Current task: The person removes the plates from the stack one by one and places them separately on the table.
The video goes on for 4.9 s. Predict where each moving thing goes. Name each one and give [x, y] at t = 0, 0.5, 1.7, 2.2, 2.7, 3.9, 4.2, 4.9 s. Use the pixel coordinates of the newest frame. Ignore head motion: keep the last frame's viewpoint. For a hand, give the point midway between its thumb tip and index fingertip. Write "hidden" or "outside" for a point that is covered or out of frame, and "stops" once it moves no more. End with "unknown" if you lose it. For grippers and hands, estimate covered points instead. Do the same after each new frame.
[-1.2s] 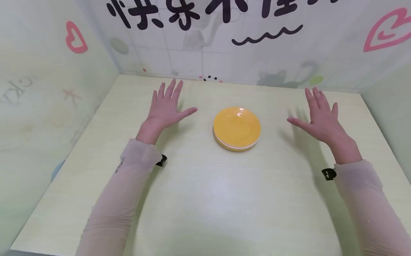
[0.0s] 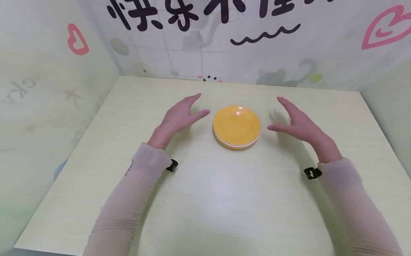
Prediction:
yellow plate: [237, 125] [237, 125] [237, 125] [234, 125] [233, 124] [224, 120] [222, 115] [216, 102]
left hand: [199, 102] [205, 109] [211, 122] [208, 121] [207, 119] [199, 114] [196, 111] [190, 103]

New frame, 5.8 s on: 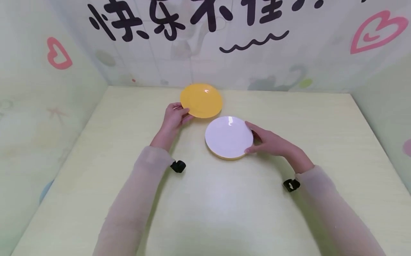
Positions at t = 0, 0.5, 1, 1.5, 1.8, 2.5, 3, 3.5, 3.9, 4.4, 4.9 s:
left hand: [181, 107] [185, 106] [181, 107] [180, 109] [182, 113] [195, 120] [200, 125] [204, 127] [204, 129] [202, 129] [199, 128]

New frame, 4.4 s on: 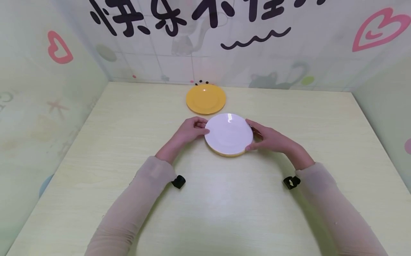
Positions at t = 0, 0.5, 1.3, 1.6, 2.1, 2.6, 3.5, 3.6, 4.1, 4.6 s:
white plate: [229, 134] [224, 132] [221, 130] [219, 128] [216, 123] [211, 118] [198, 107] [197, 106] [190, 103] [183, 100]
left hand: [203, 126] [199, 125] [195, 122] [193, 121] [190, 118] [184, 114] [172, 108] [170, 108] [165, 107] [160, 106]

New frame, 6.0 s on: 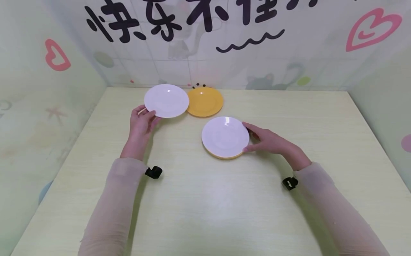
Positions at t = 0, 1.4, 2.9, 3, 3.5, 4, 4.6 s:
left hand: [146, 108] [140, 110] [154, 113] [155, 114] [164, 117] [176, 121] [189, 125]

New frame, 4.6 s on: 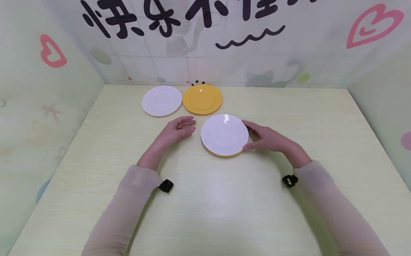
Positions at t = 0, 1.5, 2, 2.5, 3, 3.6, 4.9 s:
white plate: [225, 134] [224, 135] [223, 135] [220, 133] [216, 131] [208, 124] [181, 106]
left hand: [188, 123] [199, 128] [197, 127] [195, 124] [190, 121] [182, 116] [155, 106]

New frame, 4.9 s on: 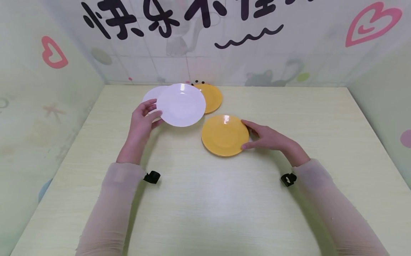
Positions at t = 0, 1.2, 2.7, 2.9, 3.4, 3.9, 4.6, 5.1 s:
white plate: [181, 105] [146, 96] [120, 102] [119, 104] [117, 108] stops
left hand: [155, 106] [121, 104] [101, 113] [101, 115] [100, 118] [102, 118] [97, 119] [99, 117]

